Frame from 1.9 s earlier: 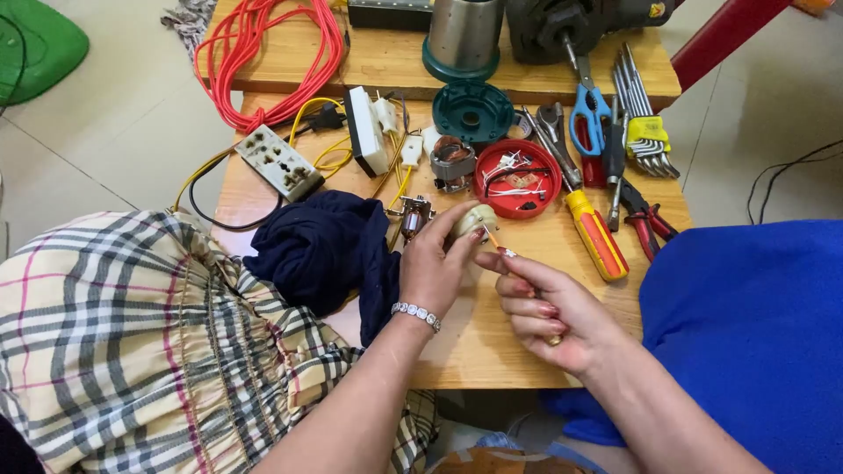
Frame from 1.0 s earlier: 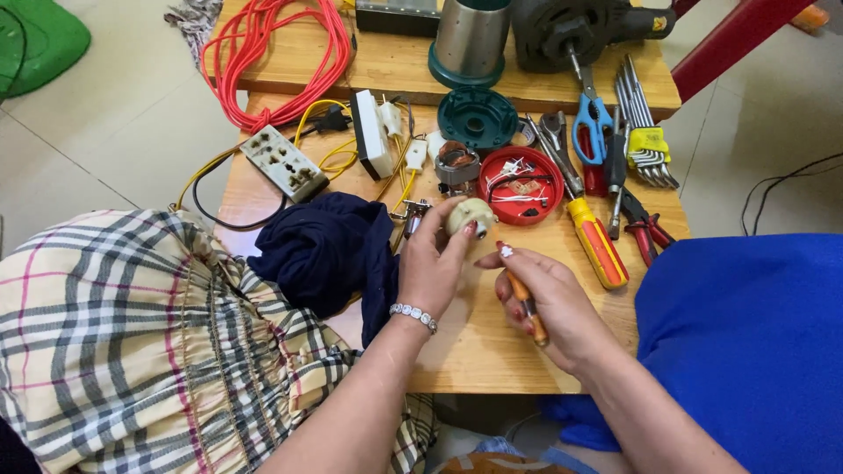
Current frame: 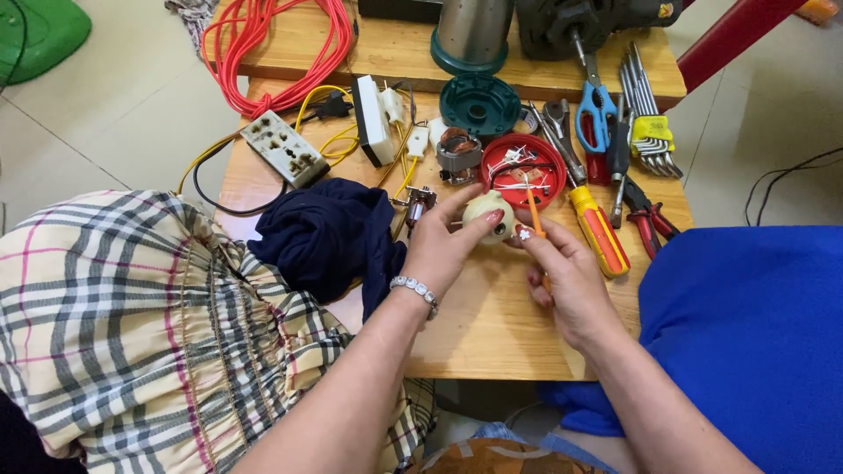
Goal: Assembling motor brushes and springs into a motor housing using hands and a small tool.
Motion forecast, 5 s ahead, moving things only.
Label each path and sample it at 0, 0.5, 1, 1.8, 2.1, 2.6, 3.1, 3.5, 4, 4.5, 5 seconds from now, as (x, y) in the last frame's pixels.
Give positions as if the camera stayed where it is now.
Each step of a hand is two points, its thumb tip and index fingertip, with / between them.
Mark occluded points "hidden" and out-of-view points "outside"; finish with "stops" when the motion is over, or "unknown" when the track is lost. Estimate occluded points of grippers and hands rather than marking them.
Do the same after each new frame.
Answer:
cream plastic motor housing: (489, 216) (473, 204) (474, 205) (476, 205) stops
small orange screwdriver: (537, 232) (520, 234) (516, 246) (518, 246) (517, 248) (523, 256) (517, 250) (522, 255) (526, 268) (517, 254) (520, 253)
left hand: (498, 218)/(480, 185) (481, 215)/(474, 180) stops
right hand: (521, 227)/(518, 210) (520, 256)/(518, 221) (513, 264)/(507, 236) (517, 258)/(507, 231) (519, 256)/(508, 240) (528, 245)/(499, 242) (522, 260)/(512, 251) (507, 263)/(505, 252) (517, 247)/(493, 246) (517, 256)/(502, 245) (511, 257)/(500, 249)

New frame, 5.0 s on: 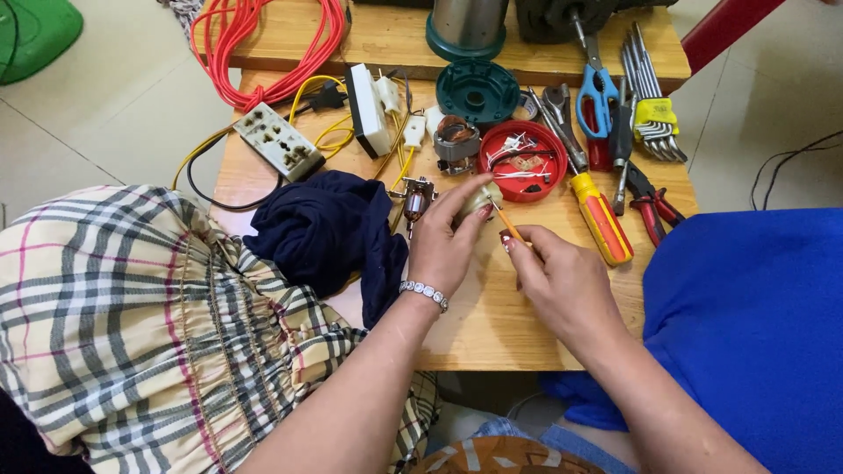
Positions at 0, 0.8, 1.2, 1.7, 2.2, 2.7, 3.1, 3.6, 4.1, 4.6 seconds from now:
cream plastic motor housing: (482, 199) (482, 195) (479, 195) (483, 201) (487, 201) (481, 196) (480, 198) (471, 195) (486, 204) (501, 214)
small orange screwdriver: (522, 244) (518, 235) (525, 254) (528, 263) (515, 242) (512, 237) (509, 235) (536, 214) (530, 225) (549, 216)
left hand: (480, 212)/(496, 170) (480, 211)/(492, 169) (480, 212)/(488, 171) (481, 217)/(495, 176) (486, 217)/(496, 180) (480, 210)/(488, 171) (479, 208)/(488, 170) (471, 193)/(464, 165) (470, 183)/(466, 181) (506, 207)/(483, 184)
right hand: (513, 248)/(502, 240) (518, 243)/(509, 228) (516, 223)/(492, 231) (516, 241)/(489, 234) (517, 236)/(493, 242) (504, 245)/(503, 229) (514, 241)/(501, 223) (527, 222)/(524, 204) (509, 224)/(519, 216) (525, 211)/(539, 205)

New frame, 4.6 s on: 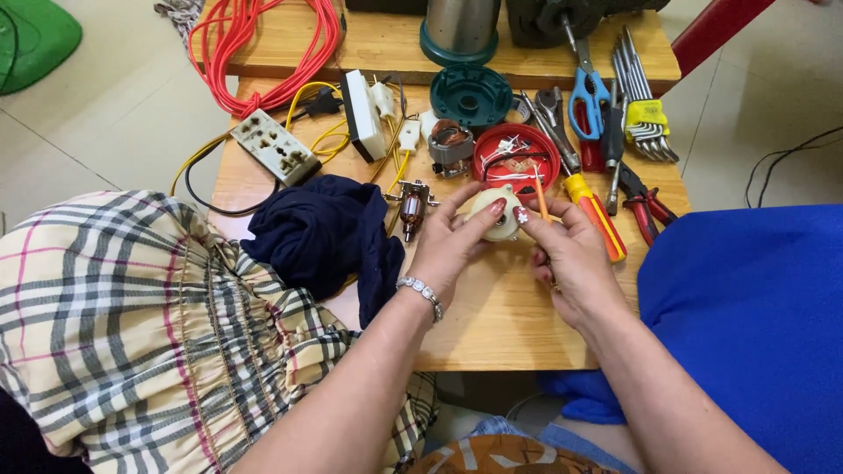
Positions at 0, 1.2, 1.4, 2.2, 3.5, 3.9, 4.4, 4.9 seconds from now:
cream plastic motor housing: (497, 215) (456, 198) (462, 196) (464, 198) stops
small orange screwdriver: (544, 216) (510, 238) (518, 219) (508, 219) (520, 233) (512, 230) (531, 245) (509, 230)
left hand: (501, 207)/(478, 185) (473, 203)/(464, 171) (475, 202)/(464, 160) (481, 202)/(471, 169) (478, 210)/(479, 171) stops
right hand: (520, 212)/(534, 205) (501, 246)/(491, 210) (518, 231)/(510, 214) (512, 232)/(506, 208) (519, 229)/(507, 215) (502, 234)/(512, 227) (532, 225)/(505, 219) (513, 243)/(505, 220)

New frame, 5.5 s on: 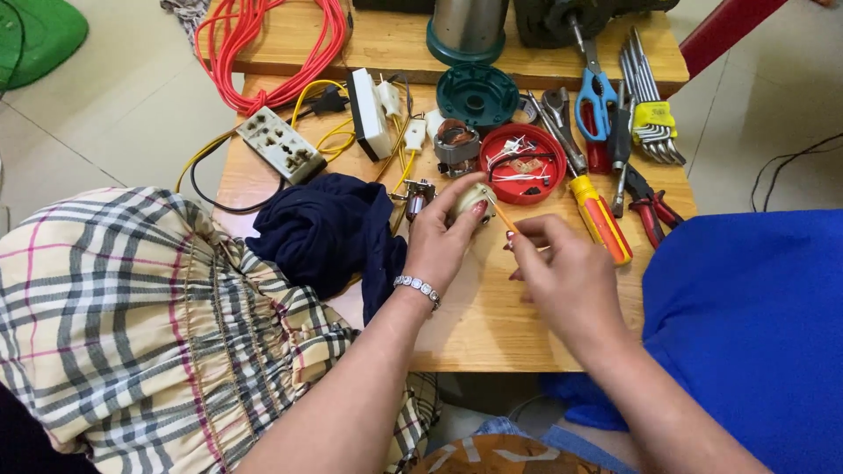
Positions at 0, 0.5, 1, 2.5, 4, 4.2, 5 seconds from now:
small orange screwdriver: (515, 232) (529, 247) (518, 233) (520, 236) (534, 256) stops
right hand: (517, 245)/(516, 235) (533, 225)/(521, 226) (520, 242)/(510, 229) (529, 247)/(518, 230) (523, 239)/(510, 227) (526, 228)/(508, 230) (534, 234)/(511, 231)

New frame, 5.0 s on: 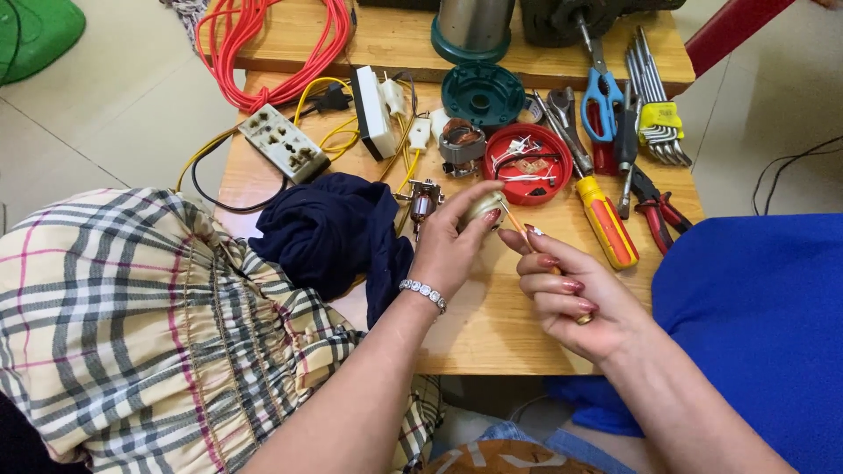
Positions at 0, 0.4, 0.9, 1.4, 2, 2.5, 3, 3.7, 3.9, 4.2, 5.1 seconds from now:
cream plastic motor housing: (483, 208) (486, 211) (494, 206) (503, 212) (500, 210) (507, 228) (501, 233) (501, 226) stops
small orange screwdriver: (540, 258) (536, 260) (575, 251) (565, 251) (561, 213) (574, 225) (549, 261) (550, 273) stops
left hand: (489, 220)/(503, 186) (494, 222)/(505, 189) (467, 195)/(475, 176) (480, 202)/(479, 181) (505, 229)/(507, 187) (515, 258)/(513, 198) (525, 257)/(497, 194) (523, 257)/(504, 175) (523, 253)/(502, 173) (525, 250)/(498, 180) (522, 248)/(495, 188)
right hand: (538, 236)/(515, 232) (525, 243)/(502, 245) (545, 214)/(544, 220) (541, 208)/(532, 216) (551, 224)/(548, 220) (552, 239)/(571, 203) (546, 229)/(550, 205) (541, 232)/(538, 211) (538, 232)/(533, 213) (537, 233)/(529, 216) (535, 230)/(527, 214)

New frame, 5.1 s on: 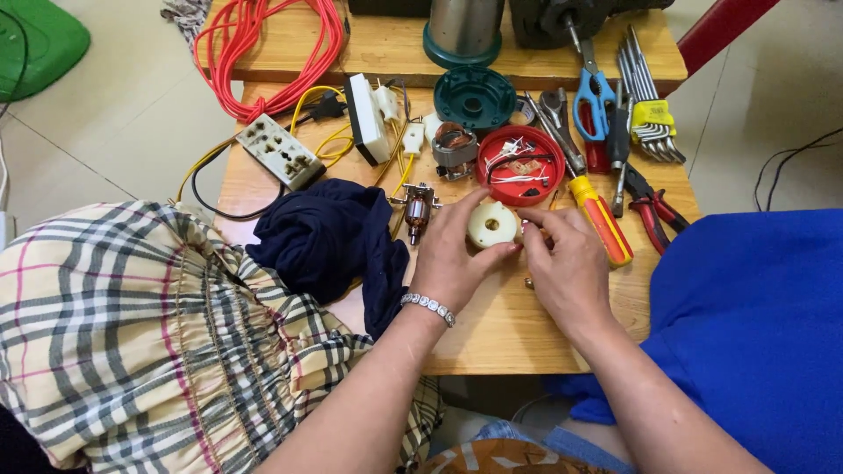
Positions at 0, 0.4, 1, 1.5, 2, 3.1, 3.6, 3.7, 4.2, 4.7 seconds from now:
motor rotor with metal bracket: (416, 208) (416, 208) (416, 208) (416, 208) (424, 207) (434, 209) (500, 205) (501, 203) (515, 198) (507, 199)
left hand: (515, 249)/(486, 189) (515, 257)/(484, 198) (511, 252)/(484, 191) (504, 231)/(481, 190) (415, 182)/(411, 177) (423, 193)/(424, 188) (493, 179)/(498, 173) (495, 178)/(499, 173) (462, 185)/(472, 145) (461, 184)/(473, 162)
right hand: (526, 230)/(518, 215) (524, 228)/(518, 215) (524, 226)/(518, 215) (525, 222)/(520, 213) (528, 220)/(523, 212) (531, 218)/(525, 210) (561, 180)/(525, 211) (565, 176)/(528, 211) (555, 187)/(544, 202) (549, 190)/(536, 208)

